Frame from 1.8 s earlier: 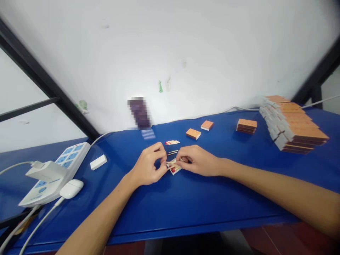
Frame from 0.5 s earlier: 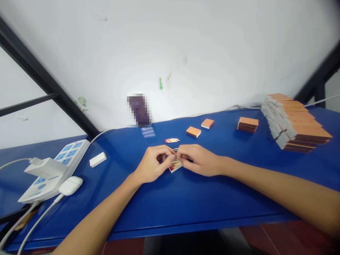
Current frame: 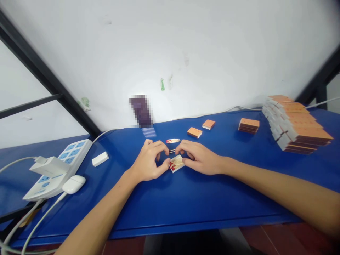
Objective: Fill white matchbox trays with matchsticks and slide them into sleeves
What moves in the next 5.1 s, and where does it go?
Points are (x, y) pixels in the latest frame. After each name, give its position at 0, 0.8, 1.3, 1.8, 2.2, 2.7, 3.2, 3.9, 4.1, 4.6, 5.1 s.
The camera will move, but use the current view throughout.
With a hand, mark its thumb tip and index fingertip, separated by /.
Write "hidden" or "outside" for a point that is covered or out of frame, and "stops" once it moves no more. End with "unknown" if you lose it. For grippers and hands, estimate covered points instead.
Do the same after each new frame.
left hand: (169, 160)/(168, 157) (171, 157)/(172, 161) (170, 156)/(171, 161) (174, 168)/(170, 160) (175, 171)/(171, 163) (176, 172)/(172, 163) (177, 170)/(171, 161) (178, 170)/(172, 161) (175, 164)/(172, 157) (161, 149)/(164, 146) (162, 150)/(167, 148)
right hand: (186, 159)/(178, 156) (182, 160)/(178, 162) (182, 160)/(173, 165) (184, 149)/(176, 149) (181, 152)/(178, 153) (183, 152)/(183, 155) (185, 148)/(185, 150) (182, 149)/(180, 151) (182, 144)/(177, 141) (174, 144)/(173, 145) (179, 147)/(174, 147)

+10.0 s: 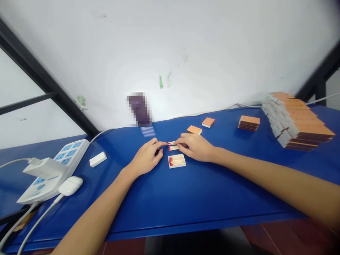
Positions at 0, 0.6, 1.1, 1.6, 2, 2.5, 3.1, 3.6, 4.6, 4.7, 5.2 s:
single matchstick: hidden hidden hidden hidden (172, 142) (172, 143) (165, 141) stops
left hand: (163, 149)/(169, 144) (163, 150)/(170, 146) (163, 149)/(169, 143) (163, 150)/(170, 145) (164, 150)/(169, 144) (163, 150)/(169, 141) (162, 148)/(164, 142) (164, 149)/(167, 142) (171, 149)/(171, 149) stops

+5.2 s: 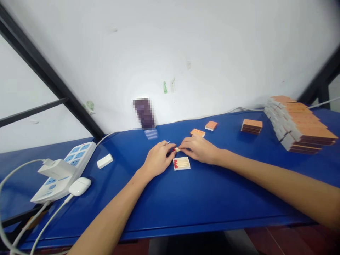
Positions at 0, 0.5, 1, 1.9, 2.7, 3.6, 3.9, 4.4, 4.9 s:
white matchbox tray: (182, 164) (182, 164) (182, 164) (182, 164) (181, 164) (179, 159) stops
bunch of red-tipped matchsticks: (177, 149) (178, 150) (178, 151) (179, 155) (182, 163) (179, 158) stops
left hand: (176, 151)/(177, 148) (176, 150)/(175, 152) (177, 151)/(175, 153) (176, 154)/(176, 158) (180, 170)/(177, 165) (178, 162)/(175, 159) (178, 162)/(174, 157) (177, 158)/(177, 157) (177, 163)/(177, 160)
right hand: (181, 150)/(178, 151) (181, 150)/(179, 152) (181, 150)/(178, 151) (181, 156)/(179, 155) (182, 166)/(183, 165) (184, 156)/(183, 159) (185, 154)/(177, 153) (183, 155)/(179, 155) (183, 157)/(183, 157)

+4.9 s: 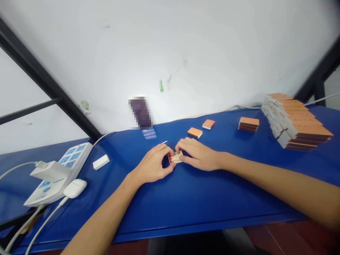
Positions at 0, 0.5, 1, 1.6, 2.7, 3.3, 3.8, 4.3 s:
single matchstick: (164, 142) (164, 142) (164, 142) (164, 142) (162, 149) (173, 150) stops
left hand: (174, 163)/(174, 160) (176, 163)/(175, 159) (177, 163)/(174, 159) (177, 162)/(175, 159) (163, 148)/(162, 150) (171, 150)/(171, 151) stops
right hand: (180, 157)/(180, 157) (180, 155)/(182, 157) (185, 152)/(181, 154) (182, 163)/(183, 161) (181, 162)/(171, 151) (179, 153)/(176, 151) (181, 150)/(181, 151) (180, 148)/(180, 152)

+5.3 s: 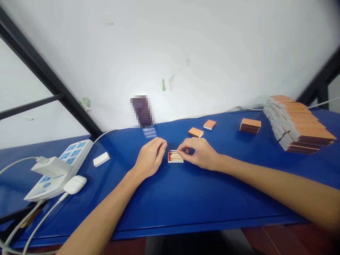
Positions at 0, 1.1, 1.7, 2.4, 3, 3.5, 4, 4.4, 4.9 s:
white matchbox tray: (176, 157) (175, 156) (173, 152) (170, 150) hidden hidden hidden hidden hidden
orange matchbox sleeve: (196, 132) (191, 137) (189, 142) (182, 147) (181, 149) hidden hidden hidden (255, 119)
orange matchbox: (210, 125) (210, 125) (210, 125) (210, 125) (210, 125) (210, 125) (210, 125) (210, 125) (200, 120)
white matchbox tray: (101, 159) (101, 159) (101, 159) (101, 159) (101, 159) (101, 159) (101, 159) (123, 146) (126, 144)
left hand: (165, 145)/(167, 149) (174, 160)/(178, 157) (173, 157)/(178, 150) (171, 154)/(175, 146) (175, 159)/(181, 147) (141, 138)/(138, 133) (141, 142)/(135, 136) (148, 142)/(147, 137) (135, 141)/(136, 141)
right hand: (180, 152)/(179, 153) (190, 140)/(185, 135) (188, 145)/(180, 137) (186, 151)/(177, 142) (184, 154)/(177, 146) (216, 111)/(211, 108) unknown

